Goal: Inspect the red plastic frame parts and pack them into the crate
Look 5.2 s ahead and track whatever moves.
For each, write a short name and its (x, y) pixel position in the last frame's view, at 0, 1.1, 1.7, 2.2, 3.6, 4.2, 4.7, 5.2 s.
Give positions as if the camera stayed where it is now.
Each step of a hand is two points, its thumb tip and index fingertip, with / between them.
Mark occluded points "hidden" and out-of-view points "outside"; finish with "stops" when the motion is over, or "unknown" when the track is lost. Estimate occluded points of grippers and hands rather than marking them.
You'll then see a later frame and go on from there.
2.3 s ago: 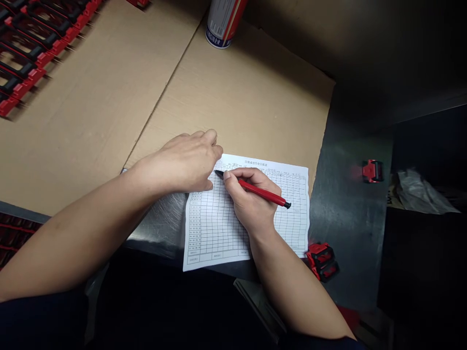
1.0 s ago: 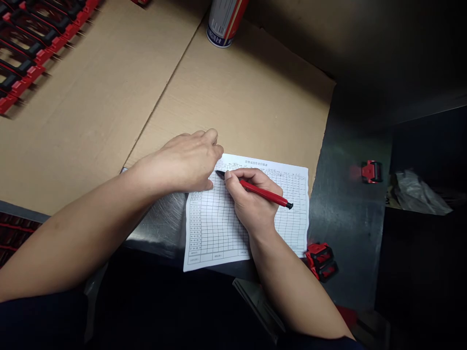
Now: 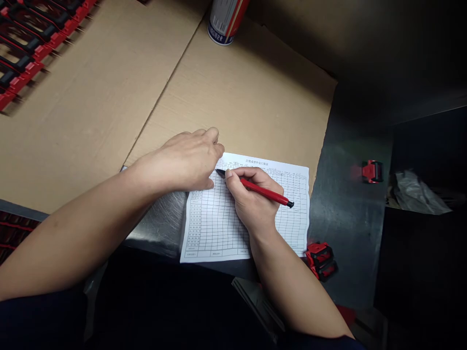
red and black pen: (255, 188) (269, 164) (255, 168) (266, 184) (288, 178) (304, 296) outside outside
white printed paper form: (244, 209) (244, 209) (244, 209) (244, 209) (267, 182) (276, 152) hidden hidden
left hand: (210, 180)/(214, 160) (209, 181)/(214, 158) (207, 182)/(214, 156) (208, 182)/(213, 156) (203, 141)/(221, 127) (208, 113)/(211, 110) unknown
right hand: (228, 170)/(228, 174) (264, 178)/(299, 143) (261, 176)/(249, 170) (265, 175)/(272, 168) (279, 201)/(329, 172) unknown

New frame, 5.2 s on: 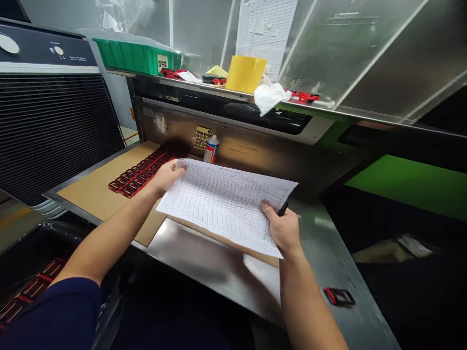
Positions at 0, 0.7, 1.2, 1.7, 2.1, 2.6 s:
red and black pen: (282, 209) (209, 99) (174, 45) (157, 55) (145, 62) (145, 62)
white printed paper form: (226, 205) outside (135, 30) (118, 21) (122, 33) (122, 33)
left hand: (192, 168)/(188, 168) outside (135, 45)/(145, 52) (144, 58)/(145, 58) (135, 62)/(136, 46) (141, 67)/(141, 52)

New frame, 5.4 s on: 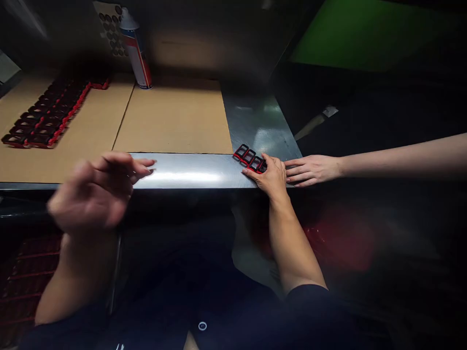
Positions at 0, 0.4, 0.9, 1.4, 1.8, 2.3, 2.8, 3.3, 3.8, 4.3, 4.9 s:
red and black plastic frame: (257, 165) (209, 209) (172, 233) (177, 236) (174, 236) (174, 237) (173, 237) (173, 237) (167, 234) (168, 239) (168, 240)
red and black plastic frame: hidden hidden (161, 232) (162, 240) (158, 242) (160, 249) stops
left hand: (90, 152)/(129, 158) (191, 212)/(199, 206) (168, 229)/(174, 222) (168, 229)/(171, 238) (168, 233)/(171, 234) (172, 248)/(171, 240) (172, 252)/(169, 235) (168, 247)/(169, 230) (175, 253)/(162, 219) (175, 253)/(160, 222) (175, 251)/(160, 226)
right hand: (242, 169)/(261, 153) (198, 222)/(204, 193) (174, 256)/(172, 208) (174, 254)/(168, 219) (173, 252)/(165, 220) (171, 256)/(167, 223) (185, 233)/(180, 229) (174, 244)/(177, 246) (171, 249)/(168, 248) (170, 251)/(168, 257) (170, 249)/(167, 234)

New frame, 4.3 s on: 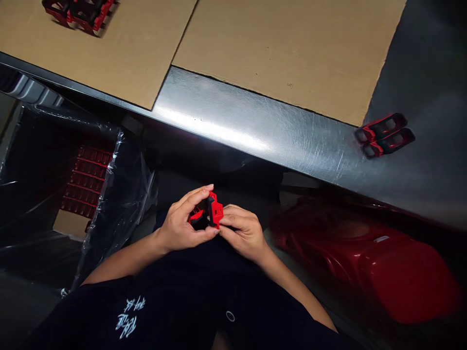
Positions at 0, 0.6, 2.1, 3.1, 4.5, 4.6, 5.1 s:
red and black plastic frame: (214, 210) (216, 212) (219, 220) (203, 212) (205, 216) stops
red and black plastic frame: (198, 217) (200, 219) (205, 224) (189, 215) (194, 222) stops
left hand: (218, 227)/(213, 189) (216, 224)/(214, 194) (220, 234)/(223, 192) (209, 235)/(201, 189) (213, 231)/(201, 197) (214, 230)/(203, 198) (215, 234)/(205, 191)
right hand: (213, 224)/(209, 228) (217, 225)/(216, 204) (226, 200)/(219, 213) (227, 207)/(217, 203) (210, 218)/(211, 216) (209, 217)/(209, 215) (216, 214)/(211, 217)

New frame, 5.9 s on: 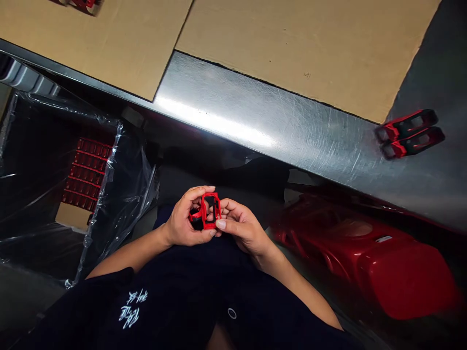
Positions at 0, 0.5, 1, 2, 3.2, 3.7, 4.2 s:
red and black plastic frame: (211, 212) (217, 205) (228, 202) (153, 62) (76, 212) (92, 223) hidden
red and black plastic frame: (196, 218) (199, 213) (198, 215) (133, 88) hidden hidden (119, 186)
left hand: (217, 232)/(209, 190) (216, 231)/(207, 188) (212, 225)/(211, 197) (147, 86)/(147, 75) (78, 215)/(74, 217) (92, 221)/(89, 222) (105, 172)/(113, 169)
right hand: (214, 222)/(213, 213) (223, 213)/(222, 205) (234, 208)/(235, 189) (298, 137)/(295, 130) unknown

